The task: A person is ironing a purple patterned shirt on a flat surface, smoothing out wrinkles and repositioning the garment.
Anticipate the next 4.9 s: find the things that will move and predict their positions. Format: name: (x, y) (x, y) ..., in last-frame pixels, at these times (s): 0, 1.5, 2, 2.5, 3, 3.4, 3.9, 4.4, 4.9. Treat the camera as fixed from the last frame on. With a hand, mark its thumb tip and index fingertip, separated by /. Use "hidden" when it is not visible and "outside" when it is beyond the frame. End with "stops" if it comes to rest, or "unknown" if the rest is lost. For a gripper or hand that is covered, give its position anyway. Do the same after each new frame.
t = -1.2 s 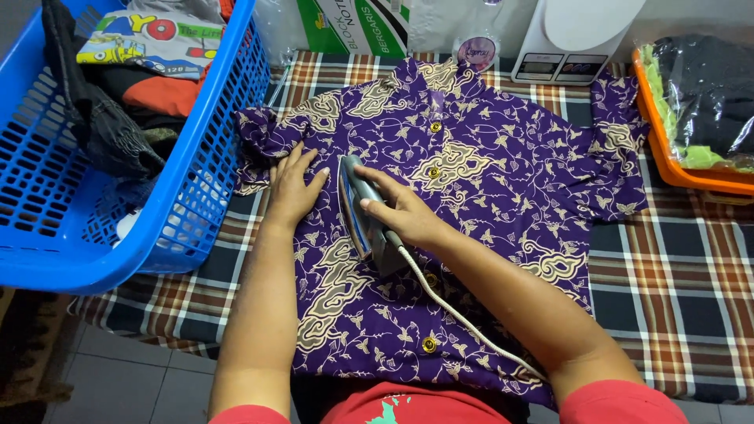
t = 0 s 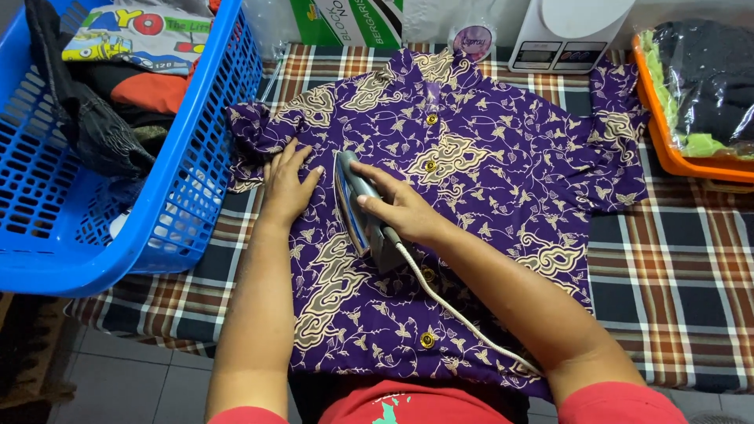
grey clothes iron: (364, 212) (343, 266) (353, 267) (350, 266) (351, 267) (365, 268) (509, 259) (474, 211) (467, 225)
left hand: (322, 169)/(311, 149) (305, 161)/(306, 147) (304, 161)/(305, 148) (302, 160)/(304, 148) (303, 160)/(305, 148) (303, 160)/(305, 148) (310, 162)/(307, 149) (429, 188)/(426, 162) (423, 185)/(420, 162)
right hand: (362, 201)/(350, 162) (350, 257)/(324, 226) (353, 257)/(333, 224) (352, 260)/(332, 227) (352, 260)/(332, 228) (368, 261)/(346, 228) (518, 254)/(504, 214) (490, 200)/(473, 167) (477, 212)/(466, 180)

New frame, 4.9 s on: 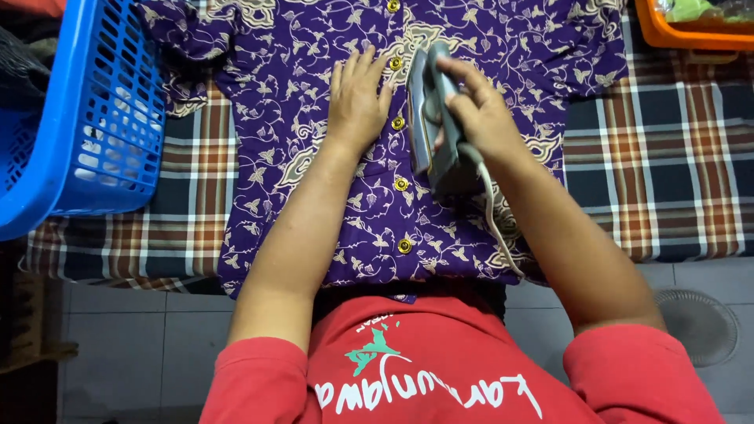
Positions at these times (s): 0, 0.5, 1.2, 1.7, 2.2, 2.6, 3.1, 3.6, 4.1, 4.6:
grey clothes iron: (439, 118) (497, 154) (470, 163) (497, 159) (500, 164) (449, 134) (444, 34) (451, 159) (459, 136) (471, 86)
right hand: (450, 100)/(436, 64) (523, 139)/(510, 104) (488, 155)/(472, 120) (522, 148)/(512, 111) (522, 152)/(511, 116) (461, 115)/(448, 76) outside (470, 141)/(451, 114) (473, 115)/(459, 89) (490, 58)/(478, 34)

